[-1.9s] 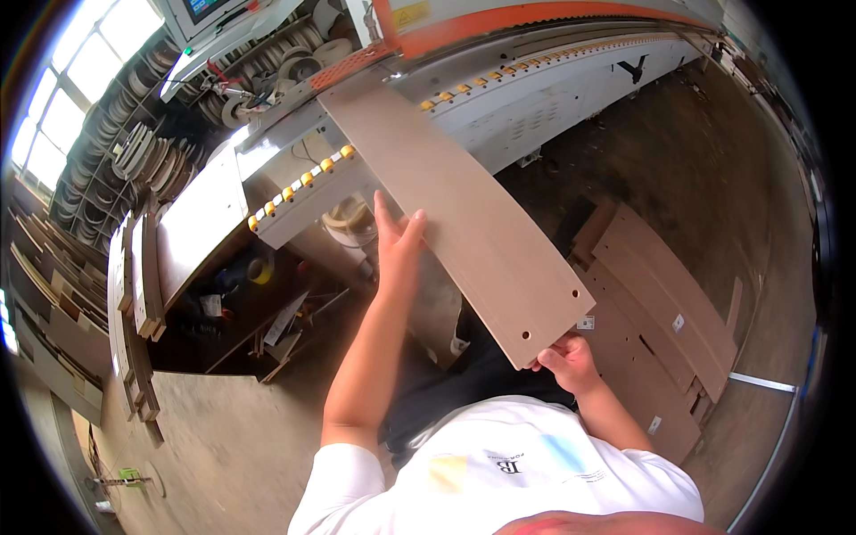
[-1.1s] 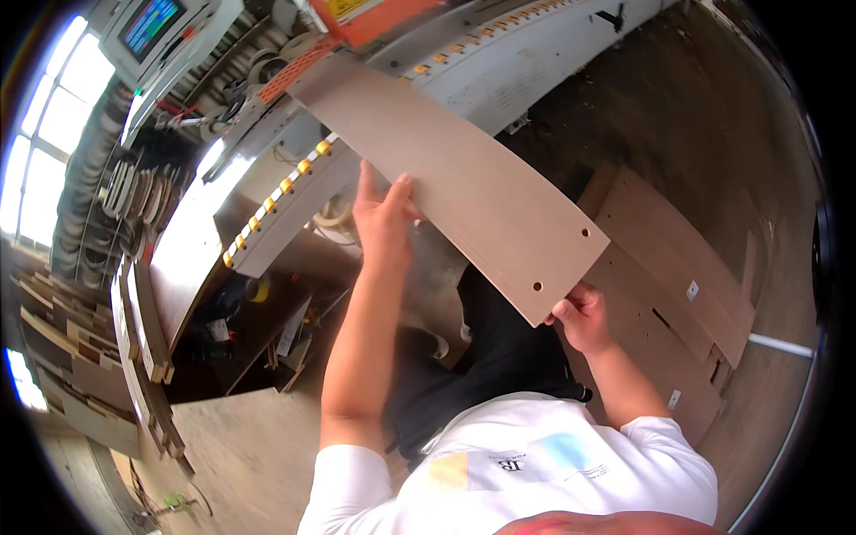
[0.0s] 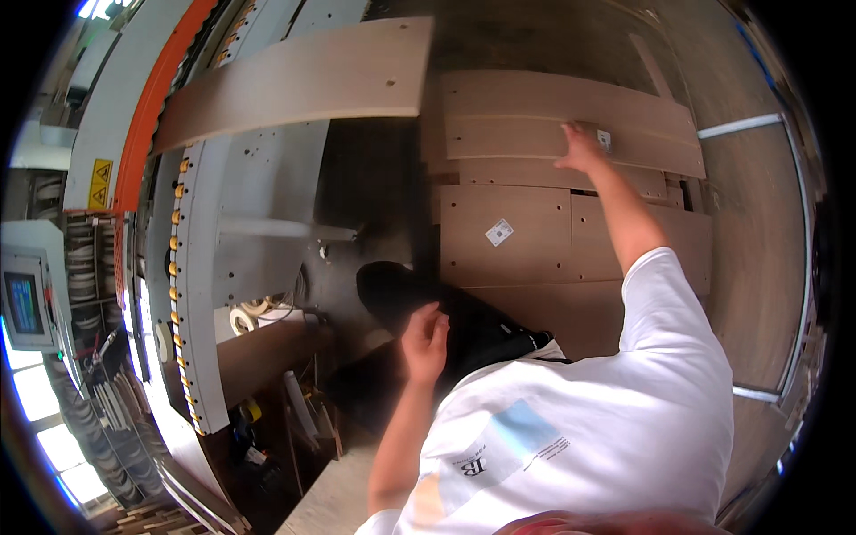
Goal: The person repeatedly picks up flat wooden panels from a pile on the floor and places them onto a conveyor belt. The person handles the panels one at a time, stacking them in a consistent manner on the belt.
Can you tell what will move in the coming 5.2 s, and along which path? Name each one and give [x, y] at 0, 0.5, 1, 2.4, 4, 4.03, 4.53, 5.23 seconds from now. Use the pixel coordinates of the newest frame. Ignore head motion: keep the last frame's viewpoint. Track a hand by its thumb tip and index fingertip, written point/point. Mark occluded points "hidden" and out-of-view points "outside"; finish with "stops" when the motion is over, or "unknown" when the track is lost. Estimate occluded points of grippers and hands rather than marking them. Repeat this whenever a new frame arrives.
long grooved wooden panel: [575, 120] [568, 120] [530, 193] [281, 425] [341, 206] [356, 238] [145, 2] [145, 2]
wide rectangular wooden panel: hidden hidden [586, 148] [586, 148] [586, 148] [586, 148] [586, 148] [559, 129]
left hand: [442, 319]/[437, 306] [441, 302]/[436, 289] [500, 257]/[504, 255] [274, 370]/[256, 341] [284, 292]/[261, 269] [299, 290]/[278, 267] [416, 314]/[411, 300] [425, 309]/[420, 297]
right hand: [561, 164]/[565, 122] [585, 163]/[573, 130] [535, 234]/[524, 196] [596, 262]/[565, 251] [513, 248]/[502, 260] [512, 244]/[502, 255] [605, 168]/[591, 182] [593, 170]/[591, 172]

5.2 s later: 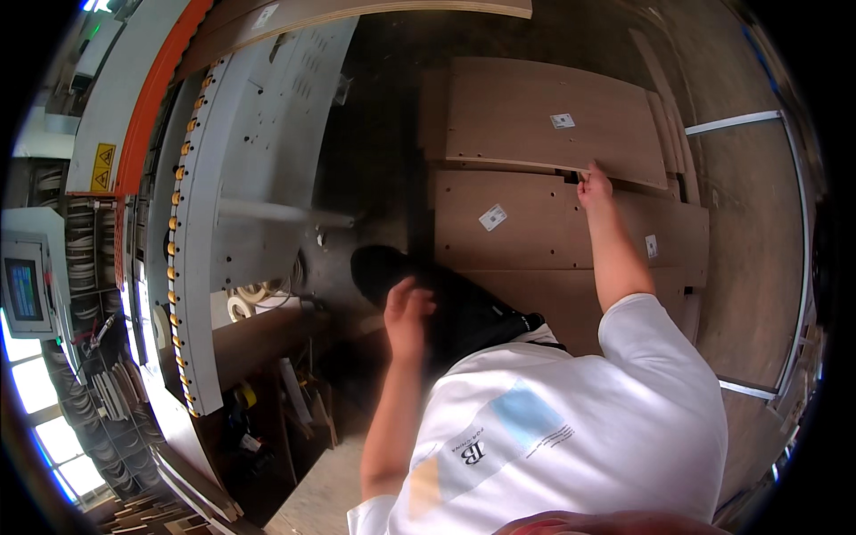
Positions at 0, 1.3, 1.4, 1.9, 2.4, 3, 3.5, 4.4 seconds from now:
wide rectangular wooden panel: [555, 118] [446, 216] [403, 235] [227, 375] [176, 479] [160, 469] [192, 351] [32, 154]
left hand: [418, 291]/[414, 279] [452, 260]/[450, 249] [422, 280]/[419, 267] [263, 351]/[257, 333] [325, 420]/[290, 407] [278, 419]/[253, 403] [267, 359]/[243, 341] [417, 301]/[404, 284]
right hand: [590, 161]/[588, 163] [607, 221]/[605, 222] [598, 214]/[582, 221] [464, 230]/[450, 231] [362, 360]/[357, 351] [308, 369]/[310, 356] [400, 277]/[397, 253] [482, 216]/[499, 177]

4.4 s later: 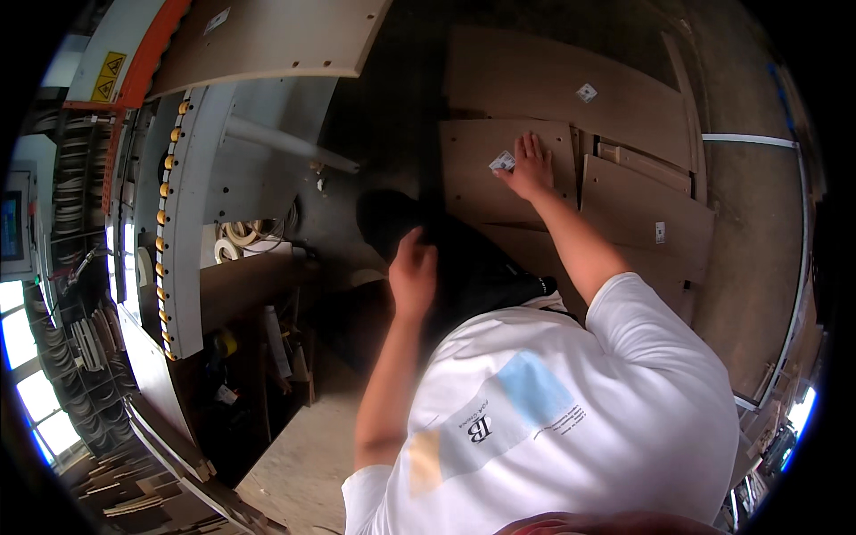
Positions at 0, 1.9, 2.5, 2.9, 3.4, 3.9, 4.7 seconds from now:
square wooden panel with four holes: [508, 171] [509, 155] [477, 176] [334, 183] [177, 196] [155, 200] [164, 117]
left hand: [429, 246]/[418, 227] [455, 169]/[446, 151] [408, 235]/[397, 195] [247, 296]/[255, 257] [208, 269]/[213, 255] [195, 263]/[168, 254] [176, 173]/[163, 156]
right hand: [500, 173]/[522, 138] [540, 198]/[557, 179] [562, 161]/[540, 164] [440, 152]/[417, 155] [229, 204]/[233, 198] [395, 252]/[387, 240] [380, 259]/[377, 251]

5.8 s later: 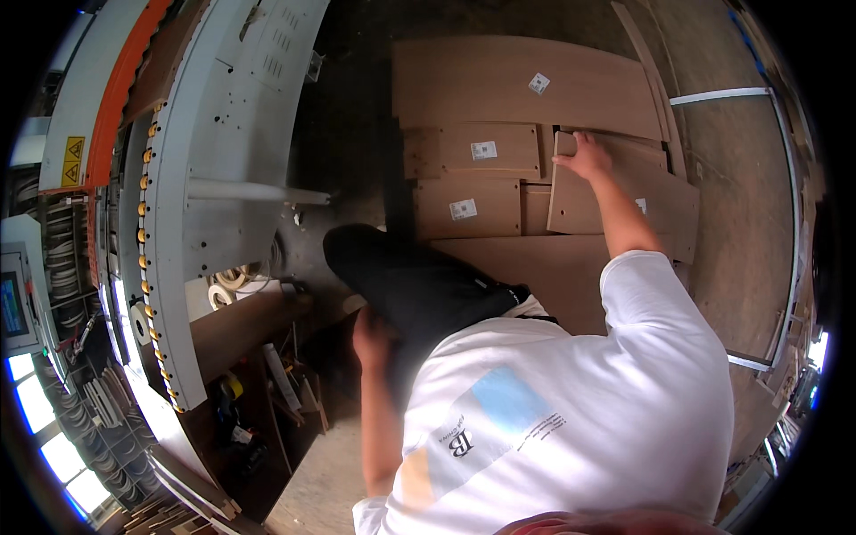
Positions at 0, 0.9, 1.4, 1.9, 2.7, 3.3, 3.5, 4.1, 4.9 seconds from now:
medium rectangular wooden panel: [623, 198] [616, 194] [610, 188] [557, 141] [466, 165] [337, 247] [284, 249] [213, 313] [185, 265]
left hand: [378, 320]/[370, 305] [387, 319]/[382, 307] [387, 324]/[386, 313] [385, 321]/[383, 314] [488, 240]/[482, 223] [303, 328]/[293, 299] [238, 330]/[237, 304] [277, 385]/[246, 376] [213, 349]/[193, 338]
right hand: [560, 162]/[579, 132] [522, 147]/[538, 136] [539, 133]/[562, 139] [457, 90]/[484, 95] [355, 47]/[392, 73] [535, 140]/[546, 121] [491, 197]/[482, 190] [343, 347]/[335, 332] [402, 306]/[394, 293]

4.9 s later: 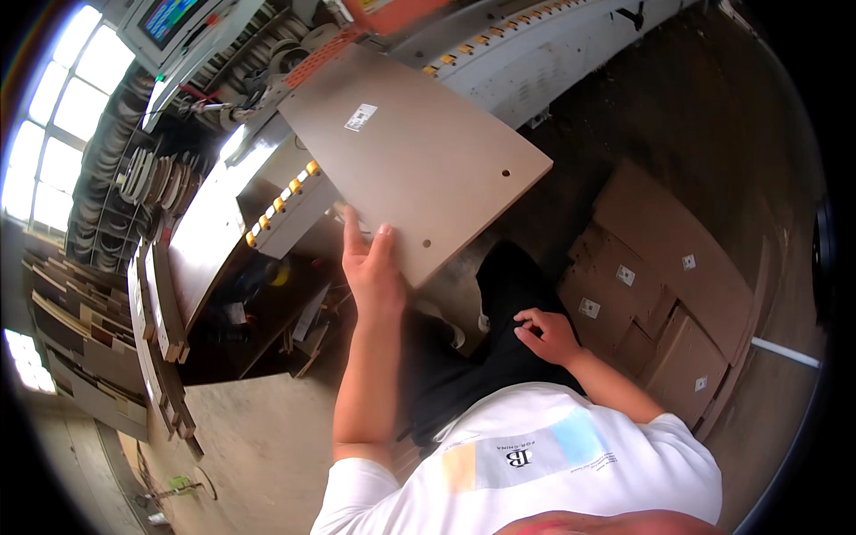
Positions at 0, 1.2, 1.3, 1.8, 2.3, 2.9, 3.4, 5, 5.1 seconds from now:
medium rectangular wooden panel: [401, 154] [506, 67] [506, 67] [506, 67] [506, 67] [506, 67] [506, 67] hidden hidden
small grooved wooden panel: [630, 278] [627, 277] [634, 283] [631, 277] [562, 269] [361, 153] [324, 121] [436, 30] [436, 30]
small rectangular wooden panel: [594, 312] [594, 312] [594, 312] [594, 312] [594, 312] [594, 312] [588, 308] [602, 290] [605, 287]
left hand: [387, 228]/[358, 205] [475, 334]/[469, 319] [477, 332]/[472, 318] [480, 332]/[479, 319] [547, 336]/[549, 321] [342, 209]/[353, 205] [325, 164]/[295, 144] [402, 96]/[393, 79] [410, 102]/[402, 82]
right hand: [519, 334]/[520, 321] [623, 303]/[654, 277] [624, 307]/[654, 277] [639, 292]/[660, 291] [592, 287]/[584, 289] [591, 323]/[615, 291] [594, 319]/[612, 294] [615, 313]/[632, 309] [616, 309]/[633, 306]

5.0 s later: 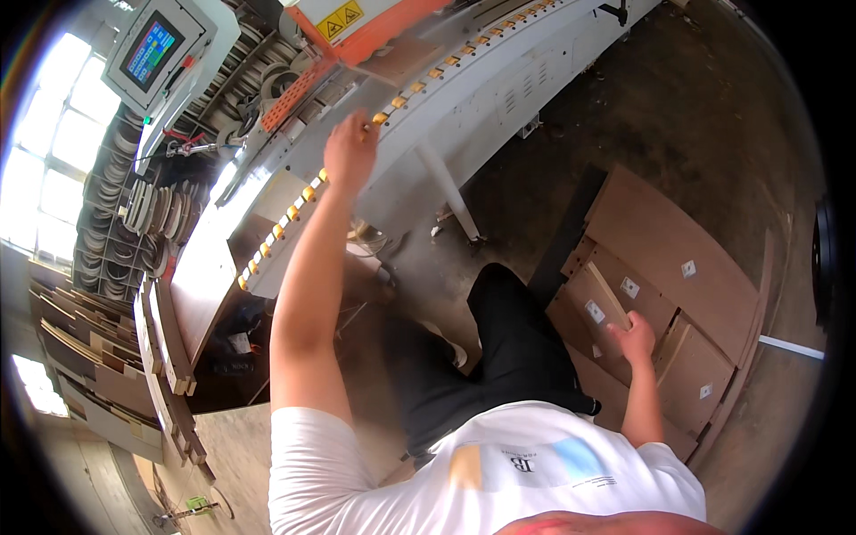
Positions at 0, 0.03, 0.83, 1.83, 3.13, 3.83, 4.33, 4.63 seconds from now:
small rectangular wooden panel: [598, 308] [601, 305] [423, 248] [292, 158] [438, 74] [622, 35] stops
left hand: [377, 129]/[367, 112] [384, 135]/[375, 115] [397, 271]/[409, 247] [317, 181]/[296, 165] [375, 89]/[366, 76] [464, 366]/[462, 360] [461, 365]/[460, 363] [476, 344]/[480, 342]
right hand: [612, 329]/[630, 324] [613, 325]/[631, 322] [498, 296]/[488, 291] [489, 335]/[492, 329] [489, 331]/[491, 326] [688, 311]/[683, 312] [684, 300]/[682, 301] [687, 300]/[683, 305]

